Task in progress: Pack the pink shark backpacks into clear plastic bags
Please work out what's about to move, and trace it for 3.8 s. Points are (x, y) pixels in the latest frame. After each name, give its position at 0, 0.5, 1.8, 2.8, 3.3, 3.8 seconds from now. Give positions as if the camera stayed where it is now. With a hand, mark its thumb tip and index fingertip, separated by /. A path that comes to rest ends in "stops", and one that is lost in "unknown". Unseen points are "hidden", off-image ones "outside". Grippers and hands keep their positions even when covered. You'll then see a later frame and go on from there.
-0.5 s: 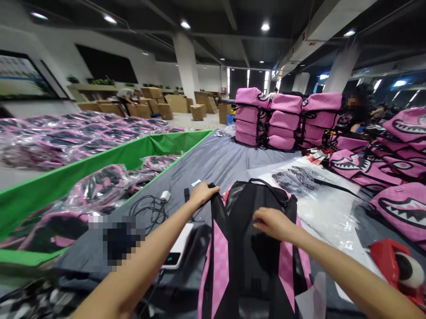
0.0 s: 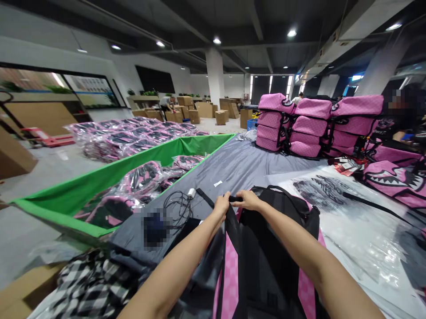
left hand: (232, 191)/(232, 198) (216, 187)/(216, 199) (297, 220)/(303, 220) (304, 223)/(304, 222) (291, 237)/(295, 238) (260, 215)/(256, 220)
right hand: (232, 203)/(236, 203) (236, 200)/(233, 200) (307, 201)/(311, 204) (332, 217)/(338, 225) (297, 187)/(304, 184) (278, 204)/(280, 192)

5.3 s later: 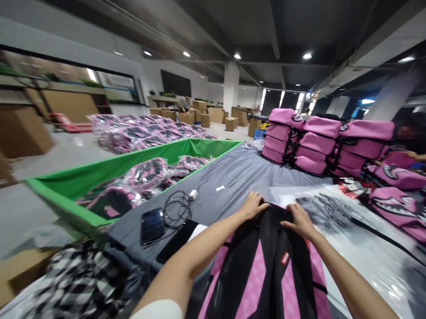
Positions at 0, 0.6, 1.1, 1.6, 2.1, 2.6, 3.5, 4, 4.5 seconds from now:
pink shark backpack: (268, 270) (267, 294) (264, 279) (260, 259) (262, 254) (260, 248) (261, 250) (266, 285) (269, 276)
left hand: (268, 206)/(265, 204) (264, 231)/(261, 224) (279, 245)/(273, 225) (267, 236)/(267, 220) (267, 218)/(266, 210) (277, 312)/(267, 311) (264, 259)/(268, 242) (269, 314)/(271, 269) (275, 243)/(271, 224)
right hand: (281, 222)/(284, 212) (278, 237)/(279, 227) (275, 217)/(276, 213) (281, 218)/(279, 208) (265, 234)/(262, 224) (259, 249)/(256, 236) (251, 317)/(252, 315) (269, 232)/(267, 220) (286, 219)/(283, 209)

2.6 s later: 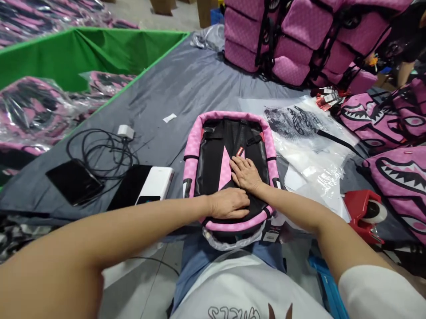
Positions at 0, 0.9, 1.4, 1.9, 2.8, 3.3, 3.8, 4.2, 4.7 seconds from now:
pink shark backpack: (231, 173) (233, 173) (238, 202) (241, 194) (238, 183) (237, 183) (239, 214) stops
clear plastic bag: (300, 137) (300, 137) (300, 137) (300, 137) (300, 137) (299, 130) (315, 147) (291, 162) (267, 188)
left hand: (249, 213)/(242, 213) (237, 179)/(241, 164) (244, 212)/(244, 185) (248, 164)/(244, 148) (245, 165)/(242, 151) (244, 164)/(241, 149) (242, 128)/(257, 138) (259, 168)/(254, 170) (250, 181)/(234, 193)
right hand: (232, 172)/(228, 162) (230, 217)/(231, 215) (241, 156)/(238, 145) (260, 140)/(257, 130) (271, 143)/(272, 145) (308, 111)/(306, 118) (310, 155)/(301, 156) (309, 182)/(302, 181) (275, 163)/(276, 170)

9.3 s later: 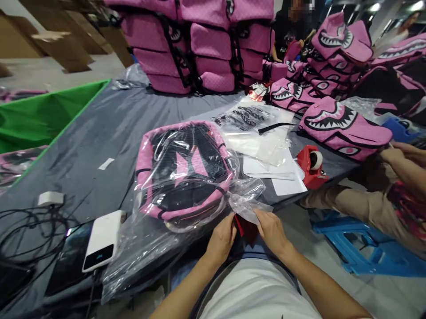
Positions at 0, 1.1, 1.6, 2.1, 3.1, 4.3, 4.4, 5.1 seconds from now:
clear plastic bag: (180, 191) (180, 191) (188, 180) (195, 187) (201, 171) (200, 182) (201, 182) (210, 180)
red hang tag with translucent sleeve: (247, 215) (252, 245) (236, 181) hidden hidden hidden hidden hidden
left hand: (234, 223)/(240, 214) (245, 236)/(258, 231) (231, 184)/(238, 174) (248, 152)/(244, 145) (224, 196)/(230, 182) (136, 265)/(147, 258) (136, 292)/(149, 279) (135, 249)/(142, 258)
right hand: (259, 222)/(249, 211) (254, 235)/(256, 240) (255, 151)/(248, 156) (266, 190)/(260, 183) (266, 199)/(274, 204) (275, 206)/(280, 208) (279, 216)/(279, 210) (264, 189)/(269, 195)

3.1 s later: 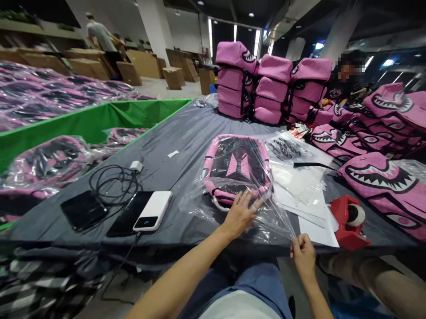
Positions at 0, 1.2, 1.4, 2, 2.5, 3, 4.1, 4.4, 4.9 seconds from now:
clear plastic bag: (238, 184) (232, 193) (233, 194) (241, 195) (238, 196) (235, 193) (235, 188) (236, 186) (227, 184)
left hand: (250, 215)/(260, 204) (167, 246)/(171, 244) (157, 271)/(166, 266) (172, 231)/(172, 242) (163, 241)/(170, 233) (160, 259)/(173, 250) (230, 215)/(226, 221) (232, 210)/(228, 216) (234, 212)/(227, 219)
right hand: (291, 235)/(298, 245) (298, 248)/(303, 253) (301, 261)/(302, 255) (290, 224)/(292, 233) (294, 223)/(296, 228) (304, 242)/(299, 241) (297, 209)/(291, 212) (293, 207)/(290, 213) (361, 225)/(361, 232)

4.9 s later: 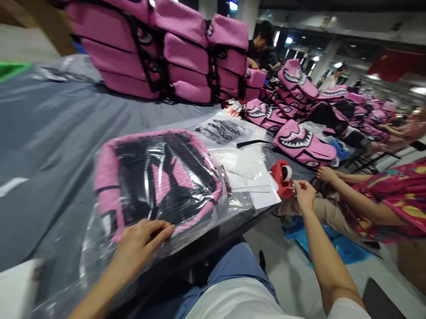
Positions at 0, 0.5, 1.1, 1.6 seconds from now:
right hand: (292, 180)/(293, 185) (291, 180)/(294, 187) (271, 189)/(273, 199) (198, 208)/(198, 196)

